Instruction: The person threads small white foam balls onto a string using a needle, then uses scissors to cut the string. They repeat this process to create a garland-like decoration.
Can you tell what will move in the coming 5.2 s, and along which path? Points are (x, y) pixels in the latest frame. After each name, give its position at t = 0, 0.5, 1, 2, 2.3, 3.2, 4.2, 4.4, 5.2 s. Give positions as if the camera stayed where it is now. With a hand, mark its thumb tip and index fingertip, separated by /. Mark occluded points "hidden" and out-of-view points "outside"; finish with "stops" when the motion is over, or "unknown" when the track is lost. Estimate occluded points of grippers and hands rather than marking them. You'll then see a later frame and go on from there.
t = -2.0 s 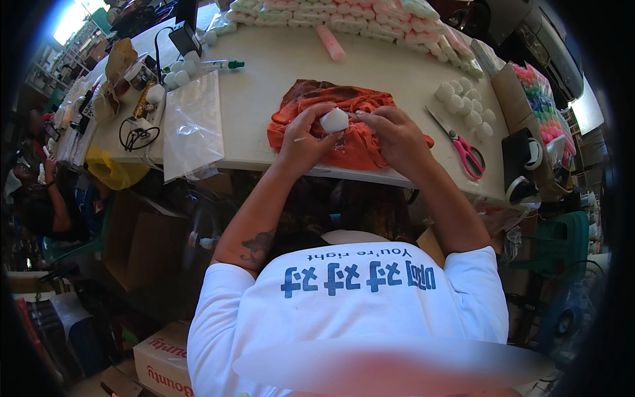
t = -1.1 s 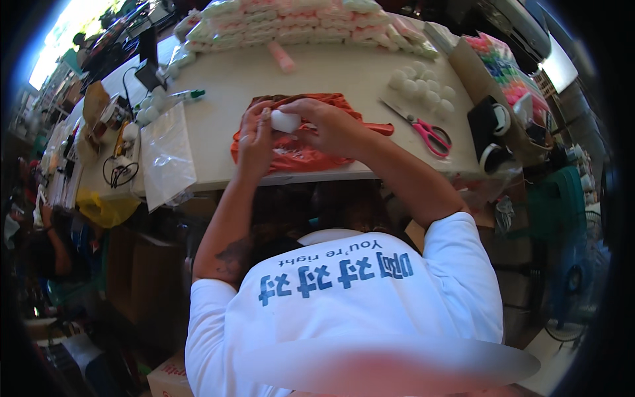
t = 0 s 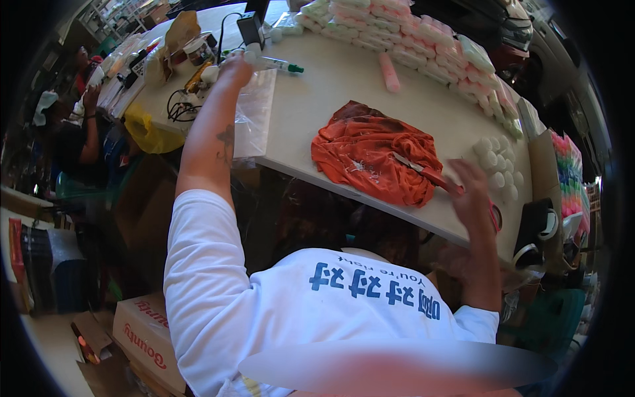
small white cylindrical piece: hidden hidden (341, 111) (361, 146) (341, 130) (313, 123) (425, 216) (397, 175) (356, 147)
orange cloth: (375, 154) (375, 154) (375, 154) (375, 154) (375, 154) (378, 157) (479, 264) (508, 304) (489, 275)
red utility knife: (432, 176) (425, 173) (429, 175) (430, 175) (430, 175) (459, 146) stops
left hand: (251, 64)/(241, 52) (248, 63)/(241, 52) (326, 100)/(340, 98) (365, 163)/(364, 131) (347, 138)/(338, 117) (320, 127)/(317, 106) (429, 242)/(452, 205) (413, 185)/(419, 153) (376, 143)/(373, 130)
right hand: (449, 179)/(451, 163) (416, 174)/(421, 160) (429, 179)/(431, 166) (428, 182)/(433, 170) (429, 182)/(434, 170) (410, 169)/(422, 129) (470, 282)/(480, 239) (503, 309)/(512, 291) (511, 278)/(513, 277)

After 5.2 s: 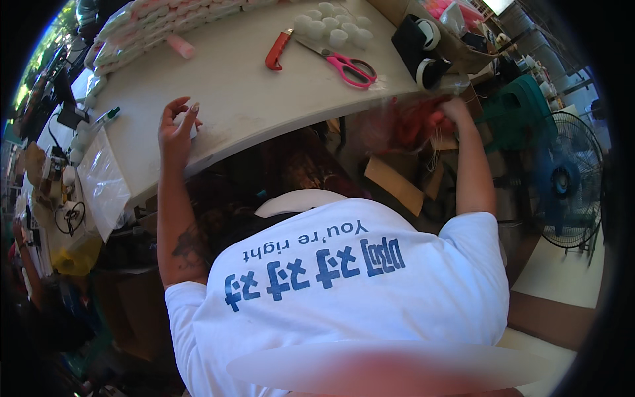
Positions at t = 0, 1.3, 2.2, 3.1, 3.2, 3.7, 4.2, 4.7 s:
orange cloth: (417, 121) (215, 75) (157, 113) (157, 113) (157, 113) (157, 113) hidden hidden
handful of small white pieces: hidden hidden (81, 131) (87, 132) (83, 130) (50, 219) (58, 227) (57, 223)
handful of small white pieces: hidden hidden hidden hidden hidden (63, 157) (63, 206) (59, 203)
left hand: (196, 106)/(189, 99) (83, 134)/(77, 131) (91, 139)/(83, 129) (96, 142)/(88, 133) (93, 139)/(84, 130) (51, 211)/(50, 218) (64, 214)/(53, 230) (66, 216)/(53, 232)
right hand: (440, 108)/(442, 106) (219, 127)/(198, 117) (102, 102)/(90, 96) (102, 132)/(88, 127) (101, 130)/(93, 125) (61, 174)/(55, 167) (67, 216)/(57, 218) (58, 197)/(50, 197)

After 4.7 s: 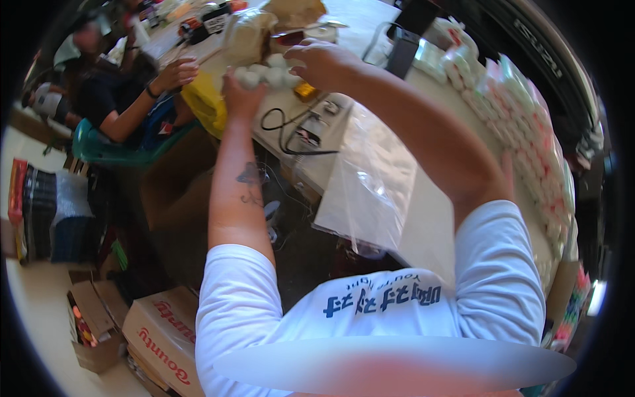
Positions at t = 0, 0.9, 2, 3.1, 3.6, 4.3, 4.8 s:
orange cloth: hidden (486, 254) (479, 258) (467, 245) (472, 249) (461, 172) (394, 242)
pink stick-shaped pack: (507, 169) (507, 169) (504, 166) (415, 76) (429, 99) stops
small clear bottle with green cap: (430, 122) (430, 122) (430, 122) (430, 122) (426, 88) (422, 95) (422, 95)
clear plastic bags: (369, 179) (369, 179) (369, 179) (369, 179) (369, 179) (369, 179) (367, 152)
handful of small white pieces: (249, 75) (264, 73) (264, 73) (264, 73) (264, 73) hidden hidden
left hand: (263, 83)/(230, 69) (412, 117)/(410, 91) (510, 188)/(505, 160) (403, 86)/(399, 82) (413, 89)/(414, 76) (413, 96)/(393, 53) (334, 166)/(332, 161)
right hand: (302, 80)/(292, 61) (484, 266)/(487, 251) (457, 239)/(463, 224) (463, 238)/(466, 219) (466, 234)/(468, 217) (452, 141)/(451, 130) (369, 244)/(364, 231)

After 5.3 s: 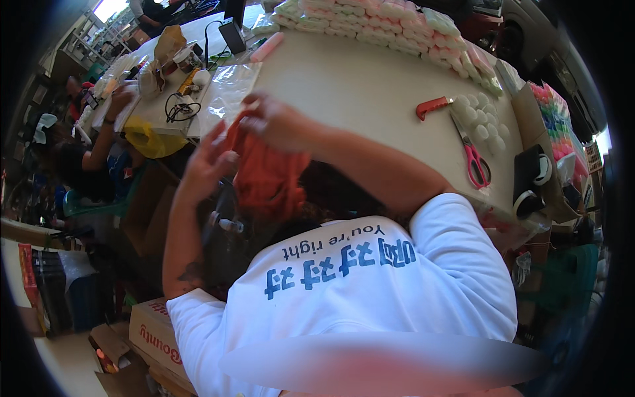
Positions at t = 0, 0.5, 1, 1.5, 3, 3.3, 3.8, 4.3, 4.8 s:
orange cloth: (266, 171) (365, 129) (334, 89) (249, 182) (291, 114) stops
red utility knife: (433, 106) (433, 106) (433, 106) (433, 106) (433, 106) (433, 104) (461, 125) (487, 143) (499, 139)
pink-handled scissors: (472, 157) (472, 157) (472, 157) (472, 157) (486, 162) (498, 172) stops
clear plastic bags: (227, 97) (227, 97) (222, 94) (214, 83) (230, 94) stops
left hand: (235, 153)/(225, 121) (306, 140)/(298, 112) (226, 138)/(227, 115) (199, 103)/(194, 104) (324, 123)/(319, 103) (325, 123)/(320, 105) (327, 124)/(322, 106) (325, 124)/(320, 104) (320, 122)/(317, 103)
right hand: (245, 120)/(249, 107) (349, 115)/(364, 87) (328, 73)/(328, 59) (239, 167)/(232, 165) (477, 174)/(482, 157) (416, 123)/(424, 107) (469, 139)/(466, 124) (495, 142)/(483, 135) (513, 121)/(516, 116)

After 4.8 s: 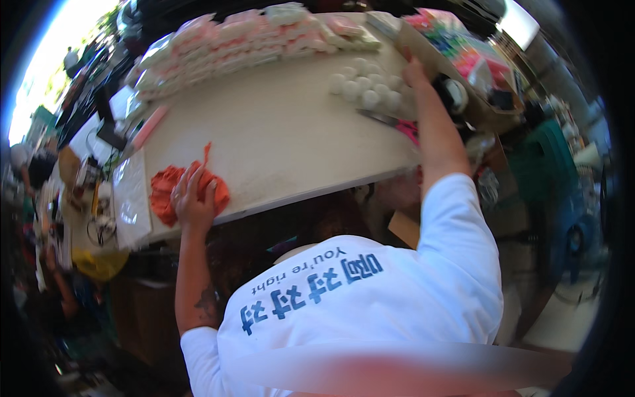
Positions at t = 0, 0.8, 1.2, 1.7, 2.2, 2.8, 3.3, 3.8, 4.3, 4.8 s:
red utility knife: (393, 95) (408, 79) stops
long white string: hidden hidden hidden (521, 160) (472, 172) (279, 215) (268, 231) (272, 214) (287, 255) (289, 272)
left hand: (211, 185)/(200, 169) (271, 181)/(262, 153) (285, 184)/(271, 157) (283, 187)/(275, 156) (271, 187)/(253, 139) (120, 213)/(127, 197) (101, 268)/(102, 251) (102, 263)/(104, 248) (143, 238)/(139, 214) (243, 213)/(241, 177)
right hand: (404, 65)/(405, 58) (464, 195)/(464, 198) (456, 173)/(456, 175) (519, 160)/(520, 159) (534, 144)/(532, 103) (399, 219)/(396, 218) (457, 187)/(454, 184) (468, 168)/(460, 156) (459, 173)/(448, 154) (469, 162)/(467, 147)

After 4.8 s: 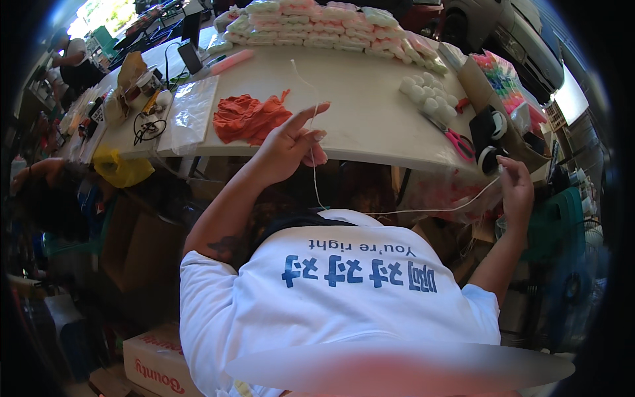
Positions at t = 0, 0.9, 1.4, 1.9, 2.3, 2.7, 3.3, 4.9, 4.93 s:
pink-handled scissors: (452, 137) (452, 137) (452, 137) (452, 137) (443, 140) (416, 153) (370, 171) (456, 134) (456, 134)
long white string: (332, 208) (374, 192) (368, 178) (363, 164) (339, 162) (330, 167) (327, 178) (405, 184) (409, 184)
left hand: (320, 134)/(327, 108) (369, 121)/(373, 121) (359, 111)/(366, 109) (347, 109)/(354, 111) (328, 103)/(339, 98) (337, 112)/(342, 103) (347, 122)/(340, 111) (404, 109)/(406, 93) (401, 104)/(402, 85)
right hand: (499, 167)/(500, 154) (392, 148)/(378, 146) (401, 139)/(391, 133) (423, 131)/(421, 126) (454, 155)/(457, 153) (421, 177)/(419, 169) (367, 197)/(369, 189) (462, 151)/(449, 141) (468, 152)/(456, 142)

